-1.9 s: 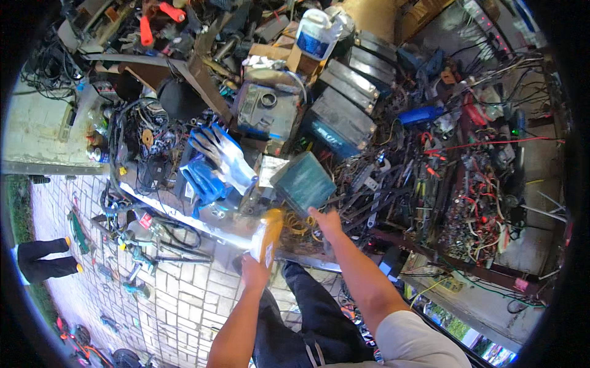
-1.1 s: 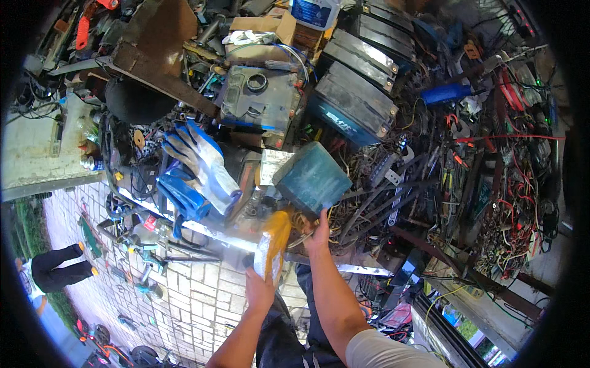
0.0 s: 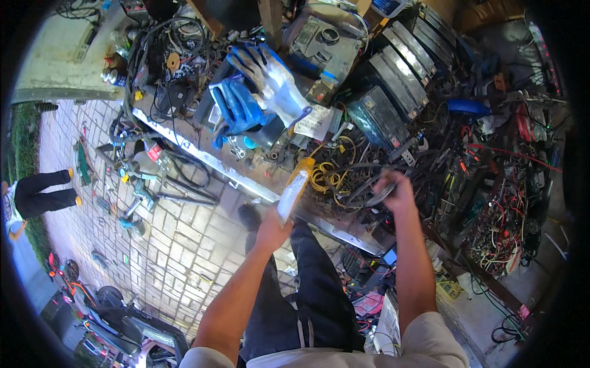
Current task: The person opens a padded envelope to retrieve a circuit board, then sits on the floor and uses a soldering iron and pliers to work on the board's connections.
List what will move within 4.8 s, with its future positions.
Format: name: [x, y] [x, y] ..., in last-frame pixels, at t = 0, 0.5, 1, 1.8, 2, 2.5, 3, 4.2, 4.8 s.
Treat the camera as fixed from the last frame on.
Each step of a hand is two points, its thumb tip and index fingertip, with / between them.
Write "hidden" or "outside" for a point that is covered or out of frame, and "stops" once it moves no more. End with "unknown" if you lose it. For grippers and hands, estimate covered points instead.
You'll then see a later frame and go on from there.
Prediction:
yellow padded envelope: [294, 191] [285, 197] [291, 197] [300, 211] [299, 211] [305, 213] stops
silver utility knife: [383, 194] [339, 199] [334, 183] [377, 210] [354, 215] [334, 229] [319, 226] [299, 230] [309, 245]
left hand: [291, 221]/[278, 204] [279, 203]/[267, 196] [289, 222]/[275, 197] [302, 237]/[308, 210] [304, 240]/[313, 214] [319, 237]/[317, 223] [321, 243]/[317, 236] [301, 234]/[307, 241] [308, 245]/[302, 247]
right hand: [391, 171]/[386, 171] [345, 211]/[341, 210] [337, 192]/[339, 187] [379, 196]/[377, 195] [350, 221]/[352, 202] [346, 227]/[334, 228] [334, 233]/[322, 233] [311, 242]/[309, 234] [311, 244]/[306, 241]

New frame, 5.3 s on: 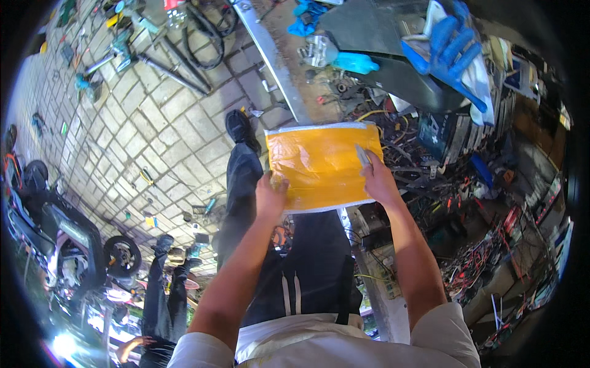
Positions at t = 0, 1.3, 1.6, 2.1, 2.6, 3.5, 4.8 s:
yellow padded envelope: [324, 167] [332, 165] [331, 164] [327, 165] [330, 166] [324, 169] [356, 130]
silver utility knife: [365, 160] [302, 181] [309, 226] [310, 173] [298, 154] [403, 154] [412, 150]
left hand: [285, 180]/[271, 171] [279, 141]/[274, 132] [286, 158]/[278, 148] [297, 186]/[271, 165] [290, 179]/[279, 175] [287, 158]/[268, 136] [334, 105]/[336, 94]
right hand: [367, 167]/[365, 153] [294, 178]/[293, 165] [300, 221]/[302, 208] [310, 178]/[310, 169] [294, 171]/[304, 153] [390, 166]/[392, 162] [403, 152]/[407, 147]

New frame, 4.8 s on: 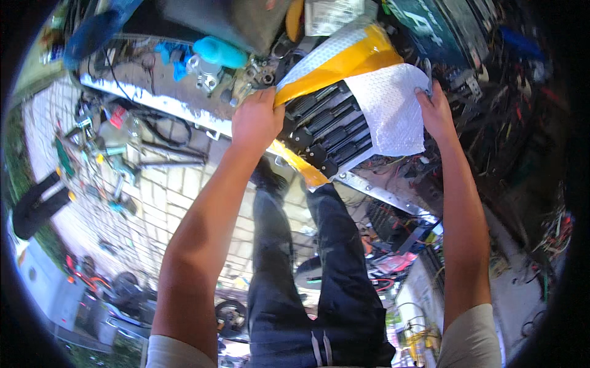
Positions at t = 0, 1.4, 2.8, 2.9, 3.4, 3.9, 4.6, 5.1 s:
yellow padded envelope: [339, 106] [344, 111] [344, 116] [344, 117] [343, 115] [344, 112] [349, 108] [347, 113]
silver utility knife: [429, 80] [315, 163] [426, 143] [427, 143] [425, 141] [423, 140] [401, 138] [391, 148]
left hand: [280, 103]/[273, 90] [292, 86]/[285, 73] [328, 110]/[296, 57] [329, 114]/[307, 63] [340, 124]/[322, 68] [353, 139]/[335, 83] [258, 146]/[242, 149] [292, 147]/[281, 145]
right hand: [418, 90]/[421, 79] [329, 166]/[331, 155] [415, 133]/[409, 131] [415, 133]/[408, 131] [413, 132]/[405, 130] [411, 133]/[402, 129] [383, 141]/[381, 144] [378, 142]/[377, 142]

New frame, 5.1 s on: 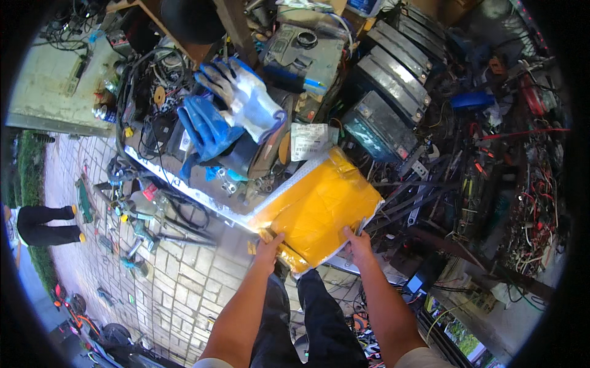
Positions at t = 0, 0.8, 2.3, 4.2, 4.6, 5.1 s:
yellow padded envelope: [318, 210] [366, 180] [404, 88] stops
silver utility knife: [359, 230] [431, 214] hidden hidden hidden hidden
left hand: [283, 236]/[276, 235] [302, 223]/[296, 210] [179, 307]/[187, 303] outside outside outside/[257, 360]
right hand: [346, 227]/[348, 227] [407, 215]/[415, 205] unknown

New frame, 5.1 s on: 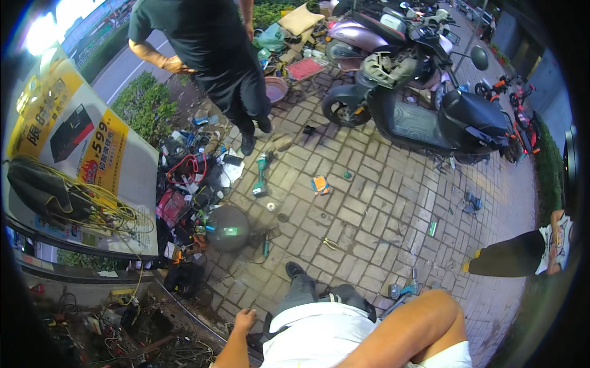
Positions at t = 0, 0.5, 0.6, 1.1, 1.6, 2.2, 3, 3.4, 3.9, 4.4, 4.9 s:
teal-handled soldering iron: [266, 245] [266, 245] [266, 245] [266, 245] [266, 245] [266, 245] [266, 245] [266, 245] [267, 249] [283, 227] [281, 228]
left hand: [253, 312]/[252, 312] [258, 326]/[261, 327] [263, 330]/[266, 331] [271, 331]/[272, 332] [228, 328]/[228, 329] [232, 278]/[231, 279] [235, 247]/[233, 241] stops
right hand: outside [303, 265]/[292, 256] [335, 244]/[333, 237] [350, 239]/[350, 239] [315, 246]/[312, 244] [271, 275]/[270, 273] [272, 252]/[277, 253] [273, 252]/[269, 250] [272, 258]/[270, 253] [287, 230]/[288, 226] [285, 231]/[285, 227]

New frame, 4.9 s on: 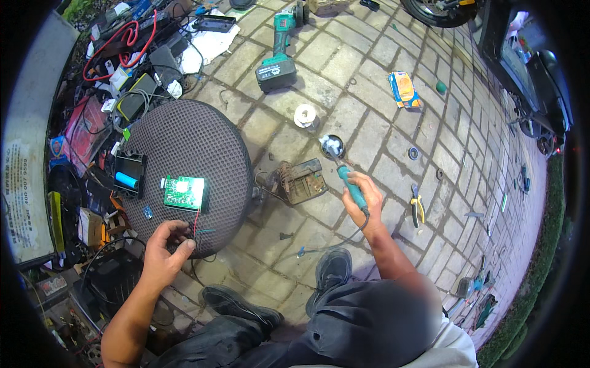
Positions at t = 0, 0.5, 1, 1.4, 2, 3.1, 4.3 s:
teal-handled soldering iron: [349, 183] [355, 196] [263, 241] [231, 252] [222, 256] [246, 256] [285, 177]
small round black flux tin: [332, 147] [332, 147] [332, 147] [332, 147] [276, 144] [262, 154] [262, 154]
left hand: [191, 244]/[186, 229] [191, 243]/[186, 229] [283, 247]/[289, 227] [252, 262]/[244, 250] [241, 272]/[233, 260] [264, 266]/[258, 260] [200, 251]/[197, 242]
right hand: [348, 189]/[352, 180] [350, 207]/[359, 191] [284, 263]/[291, 241] [341, 163]/[351, 128] [282, 157]/[276, 123] [287, 253]/[274, 241] [280, 176]/[282, 163]

